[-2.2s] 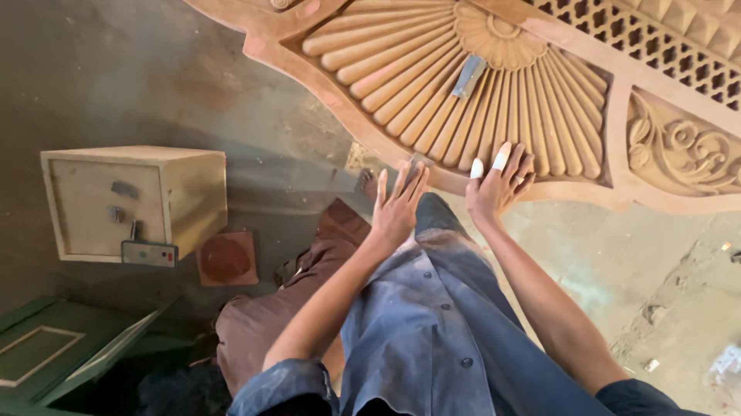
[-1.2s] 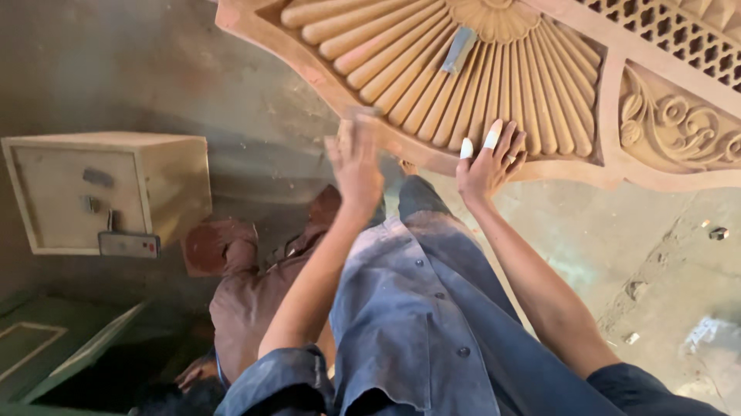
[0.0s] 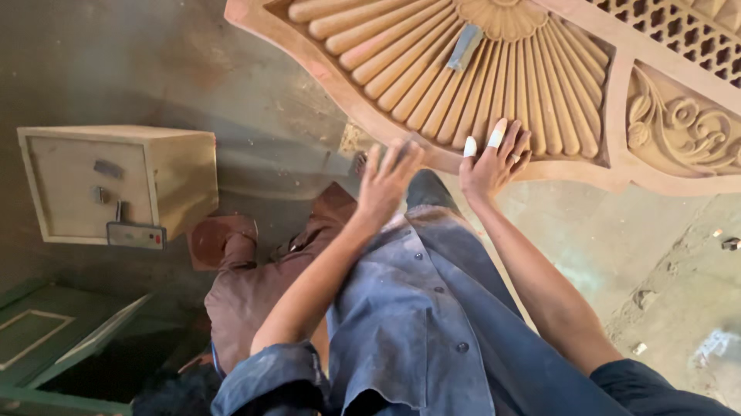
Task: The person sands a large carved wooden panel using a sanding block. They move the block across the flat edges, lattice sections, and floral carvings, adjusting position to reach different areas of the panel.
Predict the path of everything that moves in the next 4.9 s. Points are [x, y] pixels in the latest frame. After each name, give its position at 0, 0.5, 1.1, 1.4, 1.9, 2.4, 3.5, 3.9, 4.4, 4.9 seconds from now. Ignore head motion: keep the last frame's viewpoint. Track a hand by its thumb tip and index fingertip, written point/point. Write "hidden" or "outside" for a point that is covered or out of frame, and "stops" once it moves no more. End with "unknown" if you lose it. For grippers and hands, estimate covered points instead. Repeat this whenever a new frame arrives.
grey folded sandpaper pad: [406, 148] [359, 124] [411, 152] [398, 145] [416, 157] [359, 123] [351, 109] [345, 111] [378, 103] [401, 158]
left hand: [393, 172]/[406, 143] [383, 167]/[388, 136] [401, 171]/[412, 142] [394, 168]/[396, 137] [404, 173]/[422, 150] [385, 166]/[390, 140] [375, 158]/[373, 123] [369, 156]/[365, 123] [378, 138]/[379, 103] [393, 179]/[414, 150]

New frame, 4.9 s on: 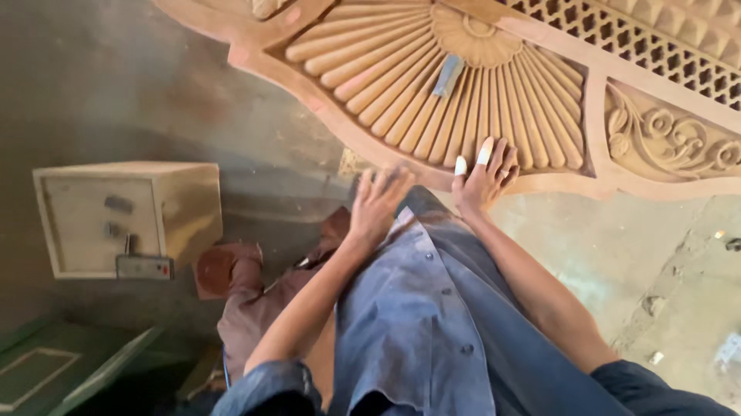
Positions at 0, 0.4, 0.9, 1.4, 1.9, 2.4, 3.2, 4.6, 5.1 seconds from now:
grey folded sandpaper pad: [396, 176] [355, 144] [328, 114] [361, 135] [350, 132] [287, 71] [263, 46] [328, 101] [293, 69]
left hand: [389, 196]/[408, 168] [372, 180]/[367, 147] [340, 158]/[340, 116] [387, 167]/[364, 137] [348, 153]/[339, 143] [283, 125]/[290, 124] [286, 126]/[298, 128] [287, 104]/[294, 98] [278, 110]/[285, 103]
right hand: [461, 156]/[493, 135] [462, 155]/[493, 135] [464, 157]/[496, 136] [462, 156]/[494, 134] [358, 163]/[354, 127] [300, 121]/[287, 73] [279, 111]/[273, 60] [326, 139]/[319, 95] [298, 119]/[295, 76]

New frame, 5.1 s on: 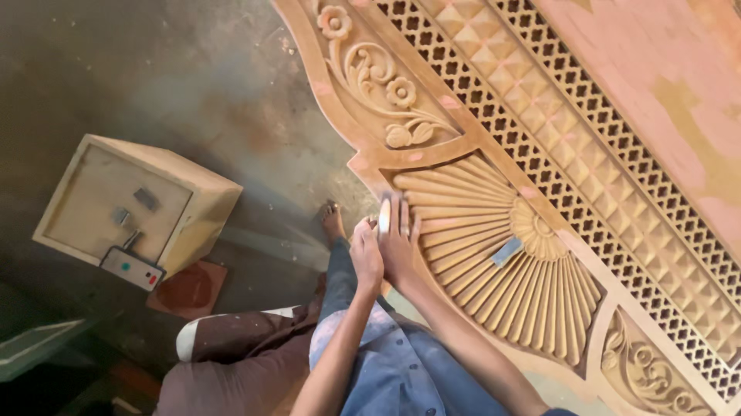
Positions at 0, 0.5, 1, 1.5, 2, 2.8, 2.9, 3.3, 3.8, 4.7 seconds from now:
grey folded sandpaper pad: [393, 200] [395, 208] [410, 241] [350, 161] [351, 175] [348, 165] [357, 150] [369, 142] [349, 159] [375, 169]
left hand: [365, 224]/[368, 216] [367, 234]/[374, 229] [367, 245]/[370, 239] [353, 239]/[358, 231] [332, 225]/[336, 218] [318, 195]/[320, 189] [318, 191]/[318, 185] [323, 129]/[327, 126] [333, 134]/[338, 129] [329, 135]/[333, 133]
right hand: [376, 237]/[392, 206] [387, 254]/[397, 221] [395, 270]/[401, 228] [350, 197]/[356, 150] [349, 193]/[355, 152] [341, 188]/[360, 146] [347, 183]/[364, 142] [355, 178]/[381, 146] [343, 174]/[370, 153] [328, 177]/[369, 166]

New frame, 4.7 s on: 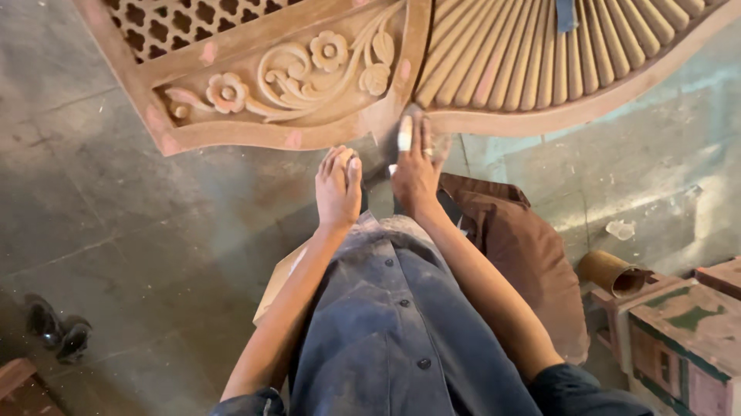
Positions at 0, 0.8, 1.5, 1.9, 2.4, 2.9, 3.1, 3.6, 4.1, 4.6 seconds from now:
grey folded sandpaper pad: [404, 127] [387, 114] [432, 10] outside outside outside [402, 73] [403, 80] [419, 45] [421, 36]
left hand: [357, 165]/[353, 157] [412, 156]/[400, 117] [452, 72]/[435, 28] [452, 37]/outside outside [454, 10]/outside [424, 114]/[409, 74] [429, 119]/[410, 77] [434, 99]/[421, 58] [440, 83]/[424, 42]
right hand: [389, 177]/[399, 133] [430, 145]/[433, 114] [465, 93]/[488, 66] [460, 101]/[485, 64] [461, 93]/[484, 60] [462, 92]/[485, 58] [461, 96]/[483, 63] stops

